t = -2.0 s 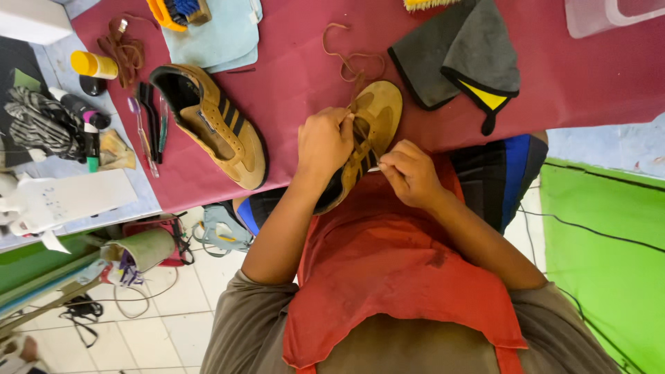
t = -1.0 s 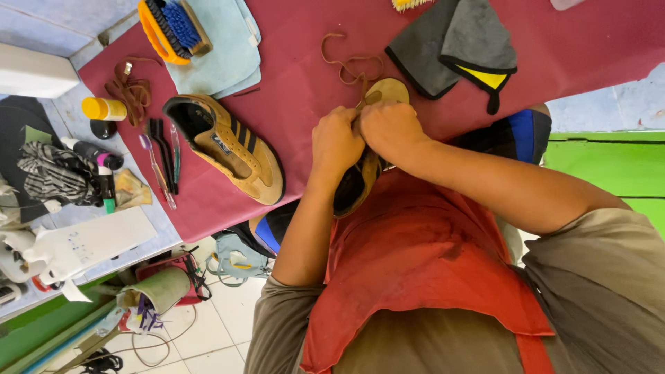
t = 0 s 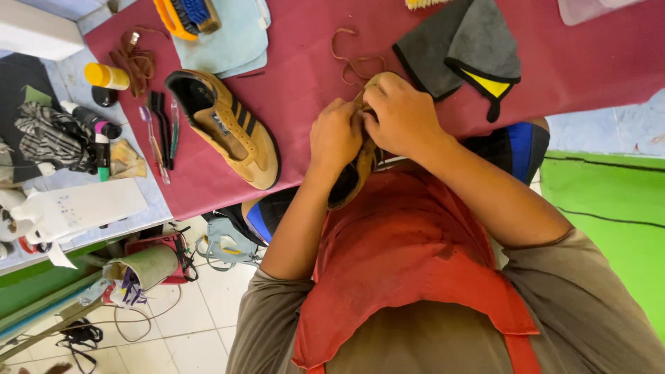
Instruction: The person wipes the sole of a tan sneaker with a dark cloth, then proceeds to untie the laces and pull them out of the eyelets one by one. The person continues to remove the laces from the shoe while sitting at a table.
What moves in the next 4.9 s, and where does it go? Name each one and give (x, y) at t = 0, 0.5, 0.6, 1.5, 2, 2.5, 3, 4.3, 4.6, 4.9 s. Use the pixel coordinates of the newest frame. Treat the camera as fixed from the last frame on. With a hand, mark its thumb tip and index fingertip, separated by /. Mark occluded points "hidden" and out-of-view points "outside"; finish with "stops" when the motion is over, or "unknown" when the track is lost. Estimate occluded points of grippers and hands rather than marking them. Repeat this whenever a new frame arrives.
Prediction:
brown shoelace: (356, 81) (356, 81) (358, 77) (363, 83) (375, 123) (371, 122) (358, 106) (360, 104) (384, 133) (381, 129)
right hand: (367, 123)/(375, 113) (371, 110)/(378, 115) (372, 114)/(379, 117) (373, 123)/(386, 125) (399, 147)/(406, 149) (387, 131)/(394, 123) (375, 112)/(379, 115) (378, 126)/(385, 127) (422, 168)/(430, 178) (410, 161)/(414, 162)

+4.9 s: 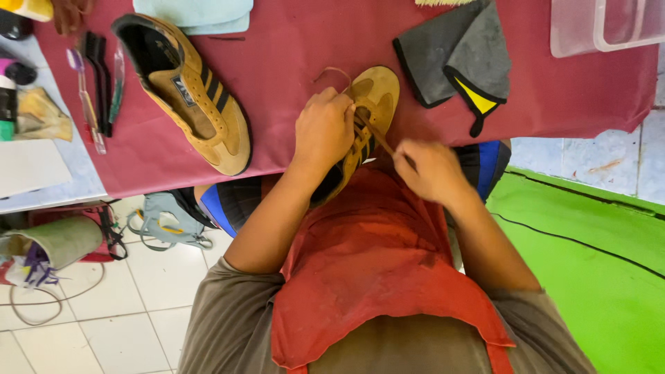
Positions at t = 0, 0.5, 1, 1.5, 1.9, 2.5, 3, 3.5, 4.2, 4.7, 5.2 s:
tan sneaker with black stripes: (359, 133) (355, 139) (359, 134) (355, 138) (360, 132) (353, 137) (345, 154) (347, 144) (346, 146) (341, 148) (349, 148)
brown shoelace: (371, 127) (350, 91) (375, 130) (352, 100) (365, 122) (406, 159) (354, 147) (288, 82) (339, 123) (340, 125) (370, 83)
left hand: (353, 113)/(350, 115) (351, 113)/(349, 115) (352, 109)/(349, 114) (351, 112)/(349, 113) (350, 112)/(348, 113) (347, 121)/(350, 110) (337, 153)/(330, 122) (343, 134)/(344, 127) (313, 129)/(317, 128) (328, 129)/(331, 134) (358, 132)/(359, 119)
right hand: (396, 164)/(400, 166) (365, 119)/(370, 124) (411, 187)/(415, 194) (364, 119)/(373, 125) (387, 148)/(388, 156) (462, 114)/(462, 123) (341, 102)/(335, 101) (352, 137)/(368, 124) (372, 130)/(369, 110) (379, 114)/(375, 114) (395, 135)/(402, 131)

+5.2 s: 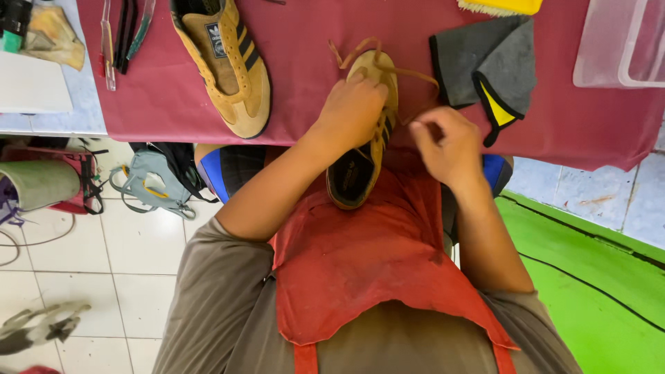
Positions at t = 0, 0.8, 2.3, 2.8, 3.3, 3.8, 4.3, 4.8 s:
tan sneaker with black stripes: (366, 133) (361, 134) (346, 137) (346, 137) (347, 135) (341, 137) (351, 138) (353, 134)
brown shoelace: (400, 73) (381, 87) (345, 137) (352, 130) (341, 145) (346, 132) (356, 136) (345, 145)
left hand: (378, 119)/(381, 106) (364, 116)/(362, 114) (337, 149)/(331, 137) (349, 139)/(339, 142) (309, 150)/(311, 154) (336, 145)/(332, 141) (349, 149)/(343, 153) (319, 145)/(314, 150)
right hand: (413, 128)/(420, 126) (371, 125)/(386, 126) (360, 140)/(376, 136) (350, 142)/(370, 144) (367, 141)/(378, 147) (352, 141)/(363, 146) (368, 143)/(377, 152) (371, 141)/(379, 148)

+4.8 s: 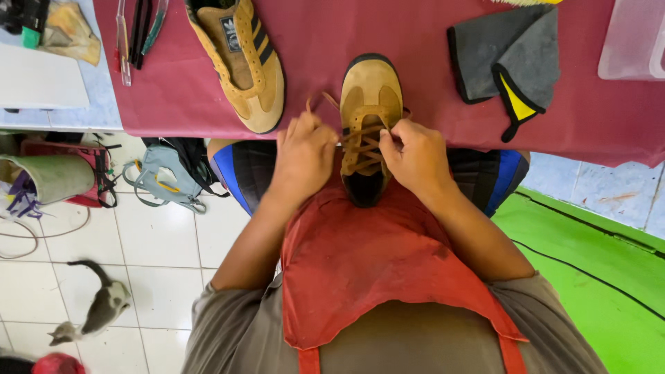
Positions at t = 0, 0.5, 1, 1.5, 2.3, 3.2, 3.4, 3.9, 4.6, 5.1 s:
brown shoelace: (361, 140) (381, 126) (348, 135) (380, 129) (361, 138) (345, 135) (364, 145) (375, 139) (317, 138) (312, 143)
left hand: (334, 141)/(329, 145) (380, 142)/(370, 140) (289, 139)/(292, 142) (377, 137)/(367, 137) (344, 139)/(342, 134) (297, 138)/(292, 140) (360, 135)/(354, 134) (376, 135)/(368, 138) (236, 153)/(240, 154) (183, 158)/(189, 163)

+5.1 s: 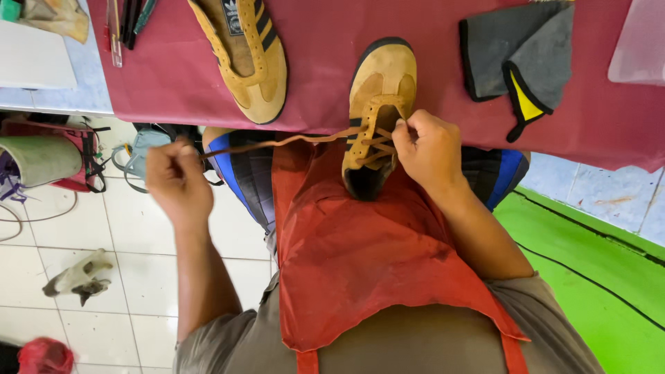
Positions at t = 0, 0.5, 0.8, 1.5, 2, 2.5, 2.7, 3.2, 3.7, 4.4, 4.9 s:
tan sneaker with black stripes: (377, 118) (389, 121) (392, 123) (400, 127) (401, 131) (404, 131) (406, 132) (406, 135) (406, 131) (408, 131) (413, 137)
brown shoelace: (317, 139) (370, 95) (366, 66) (396, 124) (381, 89) (407, 137) (397, 135) (377, 99) (410, 147) (384, 109) (420, 153)
left hand: (182, 151)/(188, 156) (345, 52)/(332, 28) (388, 122)/(382, 101) (380, 118)/(383, 111) (386, 134)/(392, 128) (383, 132)/(388, 129) (386, 135)/(390, 130) (387, 137)/(391, 133) (379, 133)/(385, 128) (392, 137)/(396, 134) (392, 137)/(397, 134)
right hand: (404, 126)/(412, 141) (411, 114)/(415, 112) (398, 122)/(398, 121) (430, 167)/(430, 174) (401, 132)/(414, 140) (464, 185)/(472, 192) (422, 176)/(428, 186) (397, 132)/(408, 144) (468, 190)/(468, 197) (416, 139)/(424, 157) (470, 200)/(472, 207)

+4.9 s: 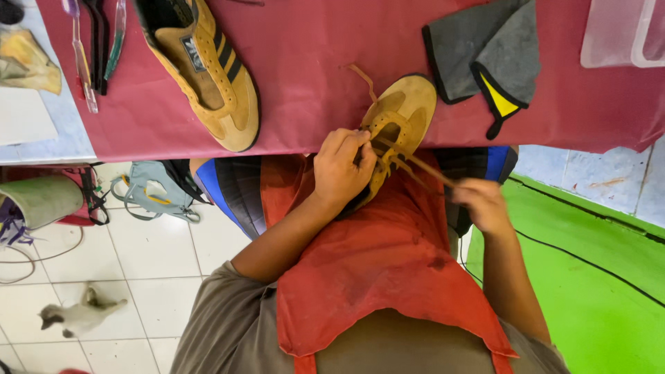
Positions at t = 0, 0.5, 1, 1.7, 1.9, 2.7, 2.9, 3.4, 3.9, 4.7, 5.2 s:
tan sneaker with black stripes: (386, 143) (377, 146) (380, 146) (381, 146) (394, 149) (393, 152) (391, 152) (363, 136) (369, 138) (358, 132) (359, 143)
brown shoelace: (400, 156) (368, 96) (400, 159) (368, 136) (397, 161) (376, 141) (390, 157) (415, 165) (437, 116) (372, 140) (428, 130)
left hand: (365, 146)/(369, 142) (362, 150)/(366, 147) (357, 152)/(362, 150) (365, 154)/(368, 151) (373, 153)/(375, 151) (372, 154)/(374, 154) (372, 155)/(375, 156) (340, 148)/(341, 144) (369, 154)/(364, 149) (331, 157)/(335, 165) (359, 140)/(353, 148)
right hand: (454, 198)/(457, 205) (373, 143)/(393, 157) (478, 200)/(475, 202) (380, 151)/(393, 166) (412, 181)/(421, 196) (385, 152)/(397, 163) (397, 166)/(402, 175) (503, 116)/(532, 98) (368, 160)/(387, 160) (392, 143)/(395, 142) (375, 157)/(379, 155)

